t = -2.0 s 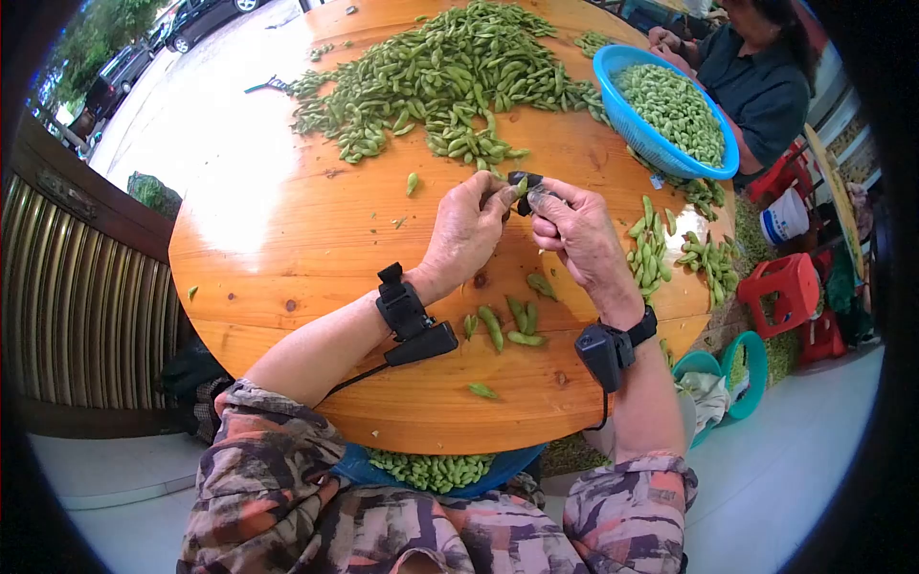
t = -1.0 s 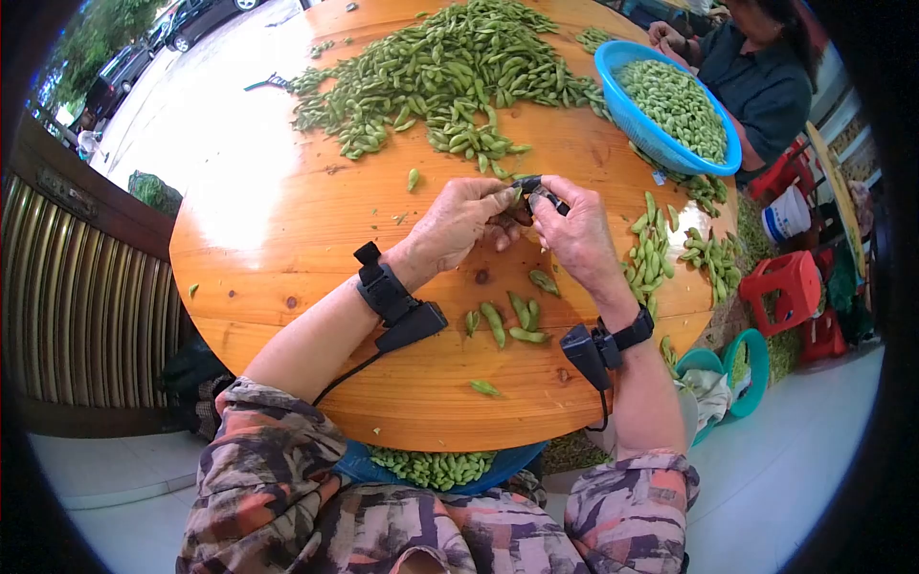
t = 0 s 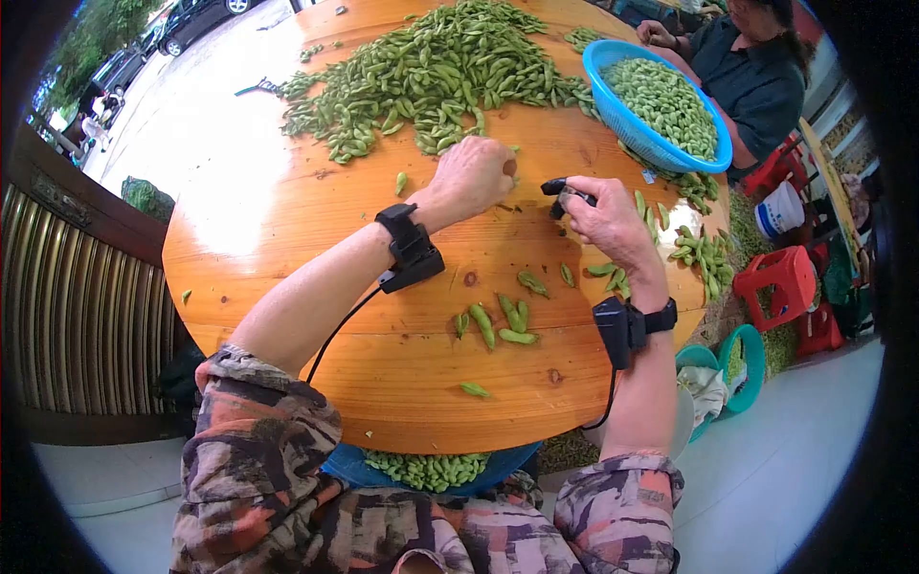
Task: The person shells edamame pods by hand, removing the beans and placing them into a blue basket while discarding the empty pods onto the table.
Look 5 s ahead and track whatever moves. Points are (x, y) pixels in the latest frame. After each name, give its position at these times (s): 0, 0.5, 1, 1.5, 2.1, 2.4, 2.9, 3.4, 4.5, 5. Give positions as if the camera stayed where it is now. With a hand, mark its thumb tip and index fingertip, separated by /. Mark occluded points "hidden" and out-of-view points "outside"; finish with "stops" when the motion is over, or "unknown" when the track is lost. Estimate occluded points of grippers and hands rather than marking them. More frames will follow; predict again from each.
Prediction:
small black shelling blade: (573, 195) (532, 200) (531, 197) (528, 198) (530, 201) (527, 206) (569, 230) (555, 191) (520, 197) (527, 210)
green edamame pod: (511, 177) (500, 200) (501, 192) (504, 199) (502, 198) (498, 198) (525, 265) stops
green edamame pod: hidden hidden hidden hidden hidden hidden (471, 160) (495, 171) (505, 193) (499, 212)
left hand: (507, 180)/(504, 171) (499, 197)/(498, 200) (500, 189)/(502, 196) (497, 197)/(492, 207) (500, 203)/(490, 215) (493, 200)/(491, 214) (473, 163)/(474, 160) (495, 178)/(488, 177) (491, 177)/(501, 191) (497, 212)/(481, 228)
right hand: (566, 197)/(557, 202) (520, 199)/(508, 204) (520, 197)/(505, 183) (519, 204)/(498, 194) (519, 204)/(502, 204) (515, 209)/(508, 204) (560, 237)/(544, 240) (550, 195)/(534, 189) (523, 194)/(505, 187) (515, 218)/(506, 207)

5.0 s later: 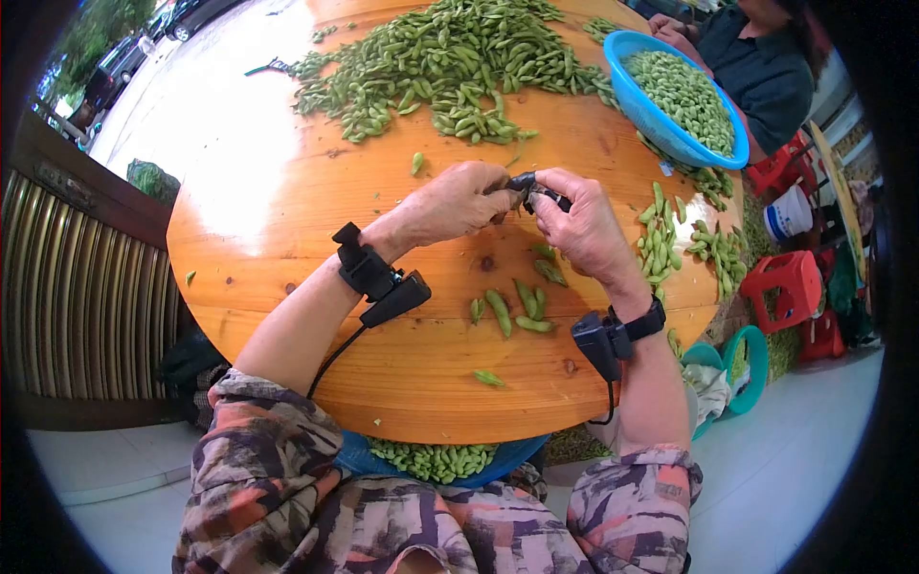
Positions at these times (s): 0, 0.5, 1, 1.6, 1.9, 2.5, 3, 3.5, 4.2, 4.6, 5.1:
small black shelling blade: (549, 195) (577, 201) (560, 190) (536, 177) (539, 180) (552, 190) (563, 178) (536, 205) (566, 175) (560, 183) (580, 180)
green edamame pod: (518, 197) (552, 210) (555, 258) hidden hidden hidden hidden hidden hidden hidden hidden
green edamame pod: hidden (481, 193) (490, 193) (524, 170) (527, 175) (521, 181) (522, 175) (508, 187) (519, 171) (532, 172) (555, 178)
left hand: (518, 195)/(500, 212) (473, 135)/(486, 145) (484, 192)/(475, 185) (517, 172)/(512, 182) (514, 167)/(519, 183) (524, 182)/(507, 194) (517, 167)/(518, 169) (516, 177)/(521, 190) (508, 151)/(520, 152) (519, 164)/(532, 162) (490, 139)/(505, 148)
right hand: (537, 202)/(527, 191) (574, 209)/(561, 211) (556, 196)/(543, 192) (540, 180)/(522, 173) (546, 179)/(526, 167) (537, 194)/(530, 175) (537, 180)/(531, 157) (532, 197)/(518, 166) (542, 176)/(536, 163) (537, 182)/(537, 156) (560, 190)/(548, 181)

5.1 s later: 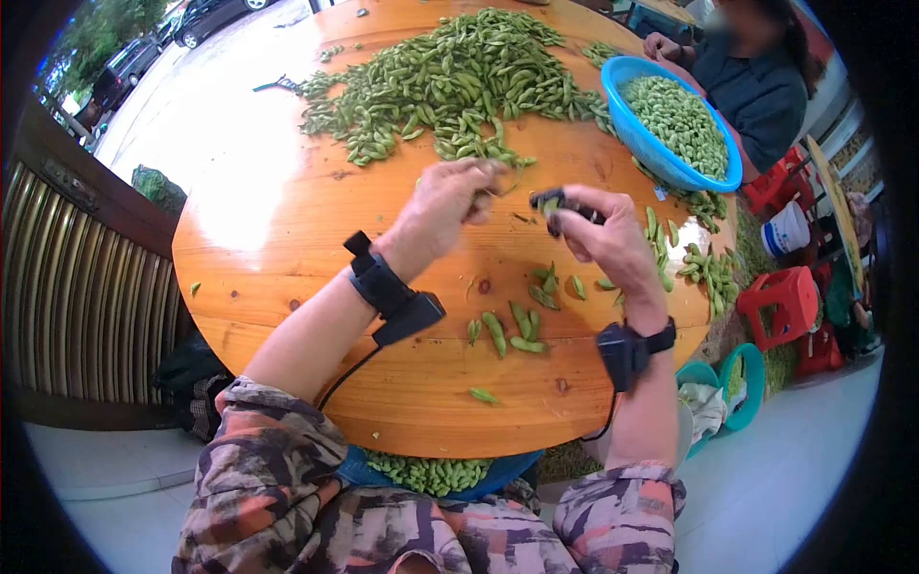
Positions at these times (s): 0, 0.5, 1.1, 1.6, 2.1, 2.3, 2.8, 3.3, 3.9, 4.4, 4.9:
small black shelling blade: (573, 208) (561, 219) (543, 205) (529, 209) (531, 212) (536, 214) (540, 228) (536, 222) (523, 224) (549, 205) (569, 188)
green edamame pod: (550, 207) (576, 325) stops
green edamame pod: hidden (474, 138) (522, 204) (523, 198) (526, 201) (528, 207) (518, 216) (511, 213) (502, 221) (524, 198) (565, 176)
handful of shelled beans: hidden hidden hidden hidden (490, 235) (494, 242) hidden hidden (495, 238) (472, 211) (514, 255)
left hand: (489, 167)/(503, 176) (481, 145)/(467, 152) (506, 204)/(514, 213) (513, 202)/(507, 219) (509, 200)/(505, 217) (513, 204)/(512, 223) (523, 215)/(499, 222) (506, 209)/(510, 214) (499, 209)/(506, 210) (486, 184)/(502, 187) (531, 226)/(545, 247)
right hand: (554, 218)/(543, 210) (546, 222)/(542, 227) (542, 198)/(527, 195) (533, 206)/(516, 199) (537, 209)/(520, 200) (539, 214)/(521, 209) (529, 232)/(519, 228) (523, 228)/(522, 228) (519, 224)/(517, 207) (532, 207)/(521, 200) (576, 187)/(564, 180)

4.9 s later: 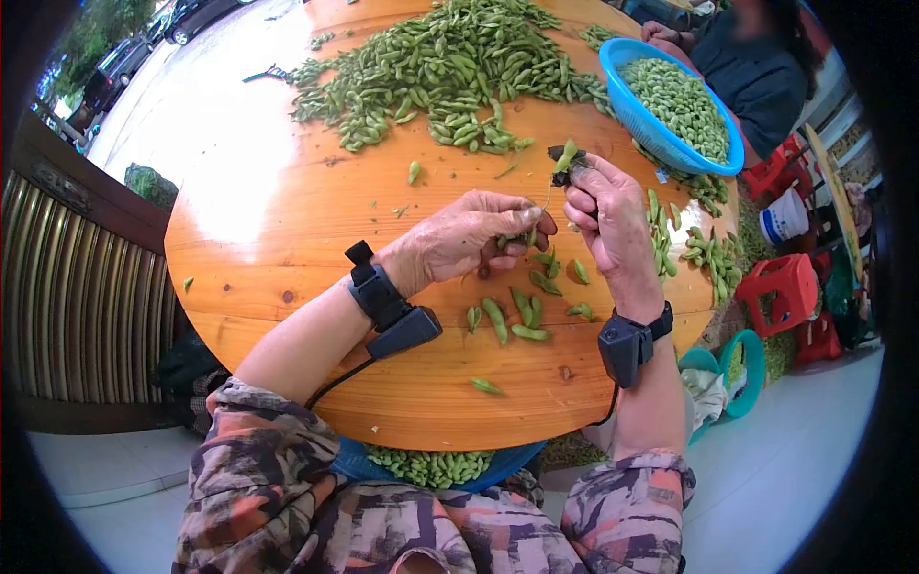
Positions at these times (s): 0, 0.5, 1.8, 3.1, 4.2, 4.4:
small black shelling blade: (570, 168) (554, 181) (525, 199) (542, 202) (536, 199) (528, 197)
green edamame pod: (566, 156) (547, 156) hidden hidden hidden hidden
handful of shelled beans: (514, 238) (499, 220) hidden hidden hidden hidden
left hand: (532, 208)/(546, 230) (518, 193)/(533, 200) (504, 196)/(501, 192) (507, 208)/(512, 208) (513, 195)/(514, 204) (510, 193)/(507, 201)
right hand: (577, 167)/(565, 160) (563, 179)/(548, 179) (527, 196)/(513, 197) (529, 205)/(517, 209) (535, 200)/(518, 202) (532, 193)/(515, 189)

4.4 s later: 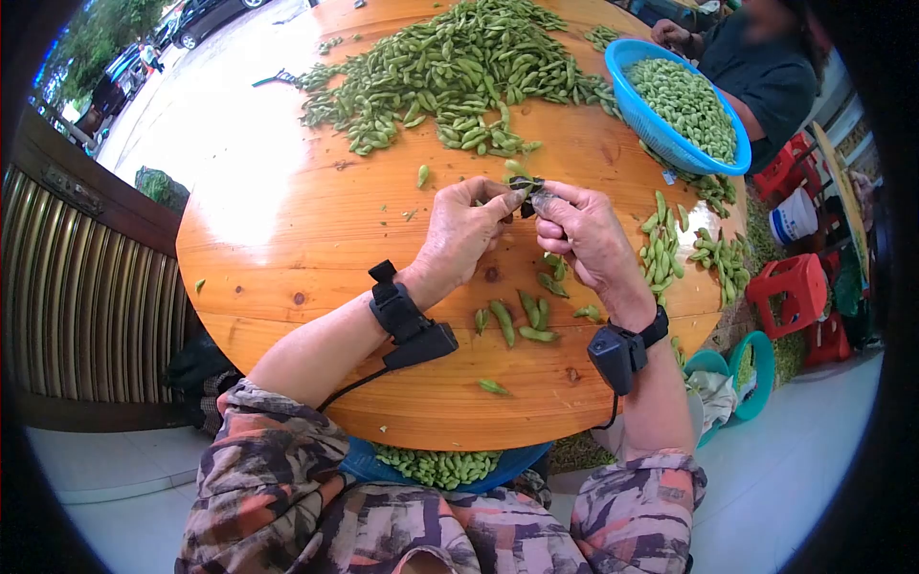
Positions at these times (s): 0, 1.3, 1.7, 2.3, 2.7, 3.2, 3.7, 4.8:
small black shelling blade: (534, 199) (545, 207) (580, 186) (578, 193) (578, 194) (578, 196) (563, 193) (538, 204)
green edamame pod: (520, 192) (519, 198) (564, 174) (562, 172) (562, 172) (562, 172) hidden hidden
short green edamame pod: (422, 175) (422, 175) (422, 175) (422, 175) (422, 175) (426, 178) (507, 175) (515, 203)
handful of shelled beans: hidden (495, 224) (494, 251) hidden hidden hidden hidden hidden
left hand: (517, 196)/(514, 204) (514, 193)/(523, 211) (515, 222)/(532, 240) (458, 391)/(487, 396) (458, 131)/(458, 121) (427, 172)/(415, 174) (502, 176)/(507, 185) (511, 211)/(506, 217)
right hand: (539, 196)/(522, 191) (532, 206)/(530, 196) (573, 190)/(572, 177) (578, 195)/(577, 184) (577, 195)/(577, 185) (576, 198)/(573, 188) (553, 193)/(538, 183) (532, 206)/(512, 195)

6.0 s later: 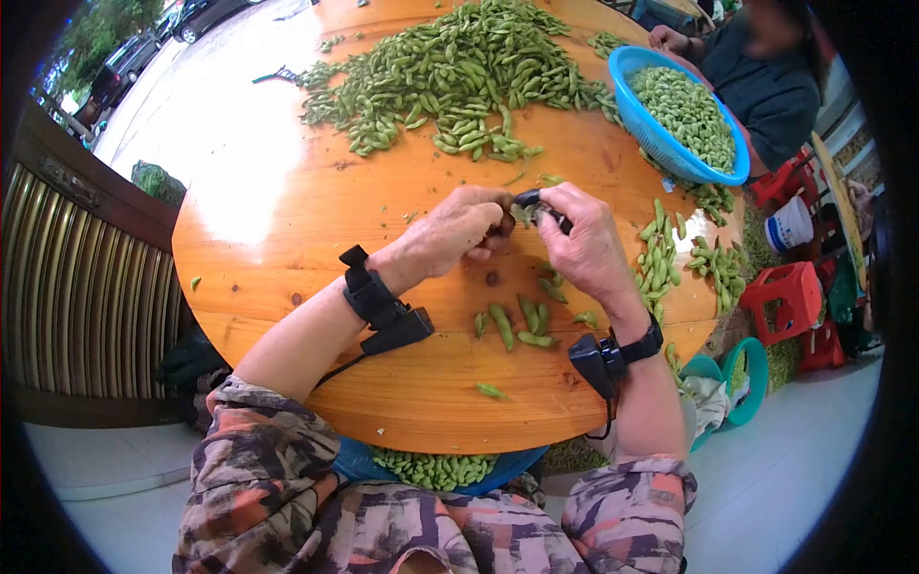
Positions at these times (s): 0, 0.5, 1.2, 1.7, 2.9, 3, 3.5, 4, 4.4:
small black shelling blade: (553, 215) (581, 189) (540, 170) (533, 178) (529, 193) (529, 190) (537, 183) (526, 170) (541, 180)
green edamame pod: hidden (506, 144) (503, 165) (506, 170) (501, 188) (499, 189) (509, 174) stops
left hand: (499, 214)/(514, 225) (494, 149)/(499, 146) (497, 163)/(496, 165) (498, 175)/(491, 175) (502, 187)/(484, 196) (493, 183)/(481, 195) (497, 176)/(510, 181) (484, 162)/(491, 167) (495, 166)/(505, 168)
right hand: (547, 216)/(537, 203) (579, 190)/(574, 175) (534, 170)/(525, 187) (518, 177)/(503, 174) (518, 197)/(515, 190) (515, 195)/(508, 195) (523, 182)/(516, 170) (532, 167)/(517, 162) (522, 180)/(520, 169)

